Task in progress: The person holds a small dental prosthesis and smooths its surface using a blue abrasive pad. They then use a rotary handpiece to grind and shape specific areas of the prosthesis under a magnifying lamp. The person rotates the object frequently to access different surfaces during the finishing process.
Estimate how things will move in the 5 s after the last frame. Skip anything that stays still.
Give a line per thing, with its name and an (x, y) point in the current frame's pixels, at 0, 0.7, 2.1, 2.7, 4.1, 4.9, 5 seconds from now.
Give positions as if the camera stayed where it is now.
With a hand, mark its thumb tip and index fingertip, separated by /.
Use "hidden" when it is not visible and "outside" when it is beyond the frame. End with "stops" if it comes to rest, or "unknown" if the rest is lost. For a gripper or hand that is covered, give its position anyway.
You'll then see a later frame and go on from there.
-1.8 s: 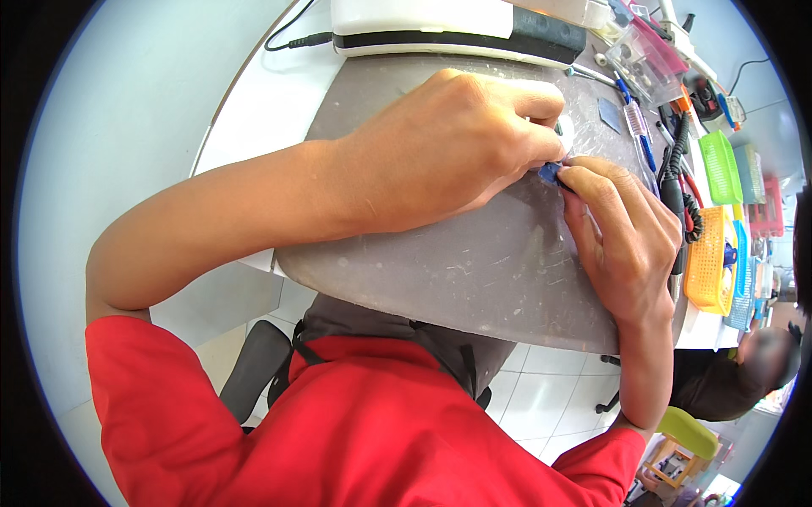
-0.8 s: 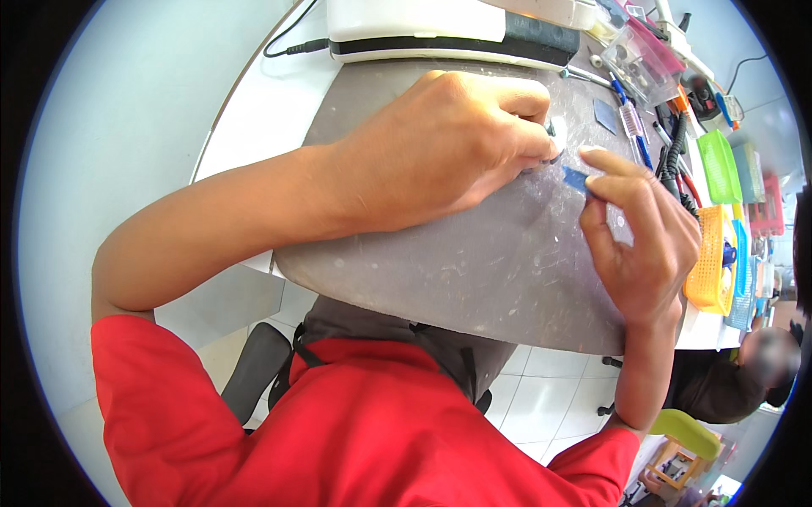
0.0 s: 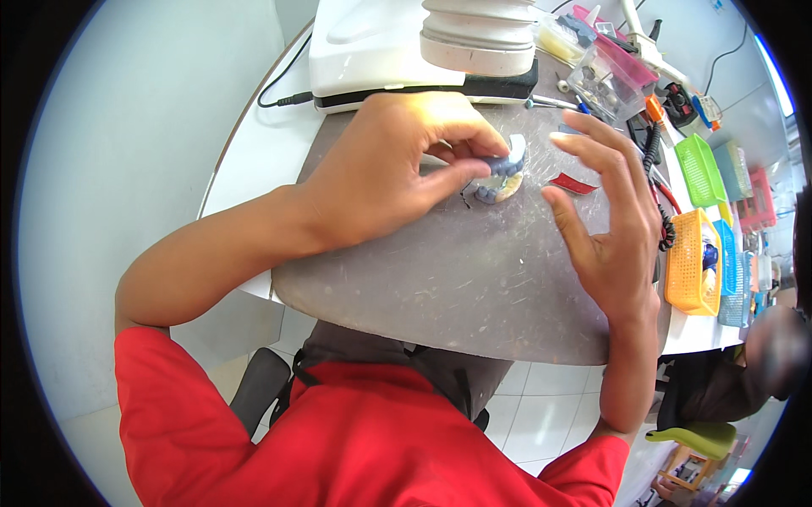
blue-gray dental model with bridge seat: (492, 191) (502, 175) (527, 157) (532, 171) stops
blue-gray dental model with full teeth: (509, 160) (546, 184) (560, 209) (563, 187) (556, 180) stops
ivory dental bridge: (506, 189) (503, 182) (521, 169) (533, 185) (538, 174) (540, 181) (541, 181)
left hand: (470, 168)/(491, 149) (471, 190)/(471, 175) (522, 134)/(540, 135) (534, 164)/(549, 154) (531, 167)/(536, 150) (534, 177)/(538, 155) (534, 175)/(539, 153)
right hand: (560, 185)/(565, 147) (549, 209)/(568, 175) (569, 241)/(561, 196) (554, 231)/(578, 151) (552, 224)/(566, 145) (554, 220)/(566, 155) (555, 218)/(566, 156)

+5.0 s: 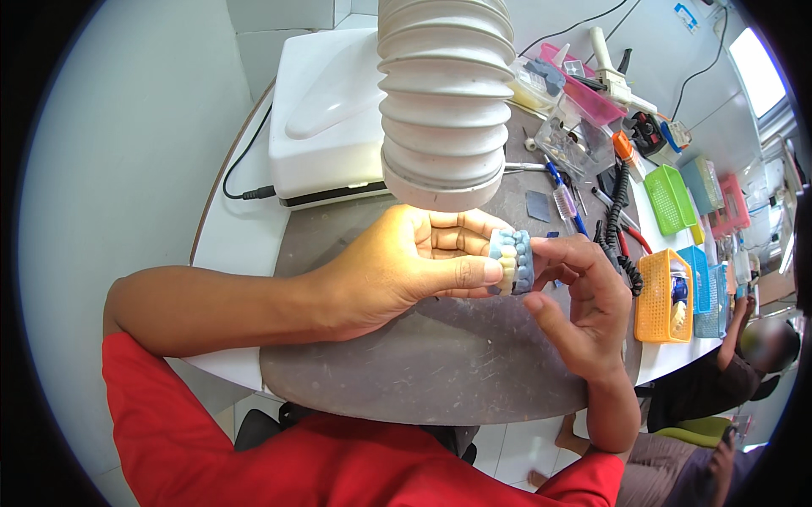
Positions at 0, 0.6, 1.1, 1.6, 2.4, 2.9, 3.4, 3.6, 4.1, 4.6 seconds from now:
blue-gray dental model with bridge seat: (501, 259) (503, 261) (499, 264) (497, 261) (505, 270) (505, 272) (507, 278) (507, 281) (505, 268) (476, 278)
blue-gray dental model with full teeth: (524, 262) (526, 266) (523, 269) (520, 263) (528, 276) (529, 279) (530, 283) (531, 284) (546, 246) (522, 268)
ivory dental bridge: (509, 269) (511, 271) (509, 271) (505, 271) (510, 286) (510, 289) (513, 296) (514, 301) (509, 286) (478, 291)
left hand: (501, 275)/(507, 238) (503, 275)/(506, 241) (504, 265)/(508, 238) (501, 276)/(502, 234) (502, 300)/(513, 248) (500, 313)/(513, 251) (503, 313)/(514, 254) (501, 316)/(513, 260) (497, 308)/(512, 248) (464, 303)/(467, 277)
right hand: (523, 299)/(533, 243) (522, 303)/(538, 242) (520, 303)/(531, 240) (519, 301)/(528, 242) (523, 307)/(539, 267) (529, 313)/(540, 261) (527, 315)/(537, 268) (528, 314)/(540, 270) (546, 280)/(552, 239) (659, 253)/(658, 263)

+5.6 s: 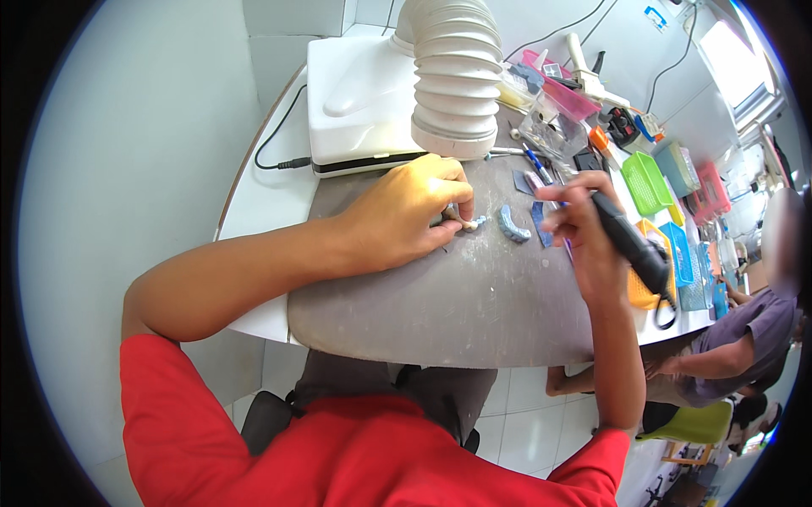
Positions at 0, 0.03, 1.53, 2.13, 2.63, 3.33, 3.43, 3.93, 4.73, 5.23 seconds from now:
blue-gray dental model with bridge seat: (473, 223) (473, 222) (473, 238) (500, 227) hidden hidden hidden hidden hidden hidden
ivory dental bridge: (466, 224) (466, 222) (477, 230) (483, 207) (491, 224) stops
black rotary handpiece with coiled cord: (624, 236) (608, 235) (529, 272) (593, 256) (567, 266) (563, 266) stops
left hand: (456, 222)/(461, 213) (455, 223)/(461, 213) (465, 238)/(468, 222) (492, 211)/(495, 201) (490, 214)/(500, 207) stops
right hand: (574, 195)/(569, 186) (556, 200)/(557, 190) (488, 255)/(500, 236) (567, 230)/(563, 183) (511, 237)/(539, 207) (502, 249)/(530, 220) (504, 250)/(529, 220) stops

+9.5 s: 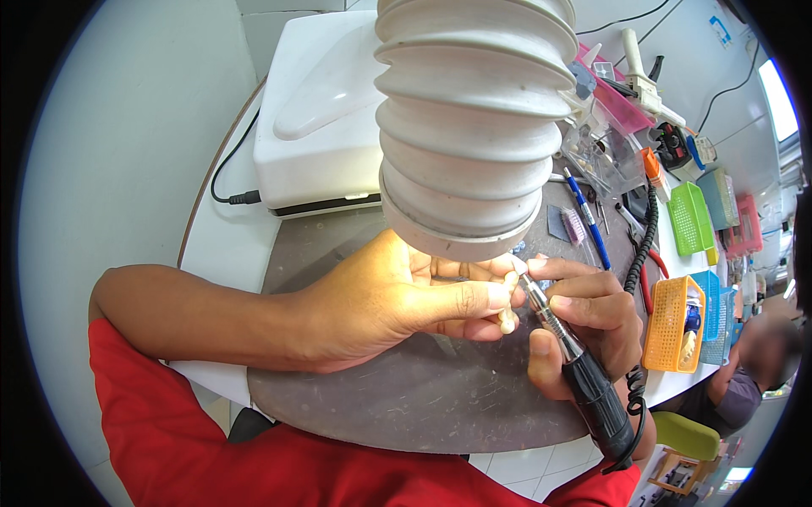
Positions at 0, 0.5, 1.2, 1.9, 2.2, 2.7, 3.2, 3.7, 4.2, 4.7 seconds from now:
left hand: (505, 295)/(523, 278) (506, 295)/(521, 277) (507, 296)/(521, 270) (503, 288)/(522, 255) (500, 285)/(523, 254) (496, 281)/(523, 261) (495, 278)/(521, 257) stops
right hand: (527, 343)/(559, 303) (516, 331)/(553, 304) (526, 351)/(561, 308) (527, 358)/(558, 314) (527, 355)/(560, 311) (525, 359)/(558, 312) (523, 355)/(552, 310) (513, 338)/(554, 312) (521, 351)/(553, 303) (521, 355)/(553, 308)

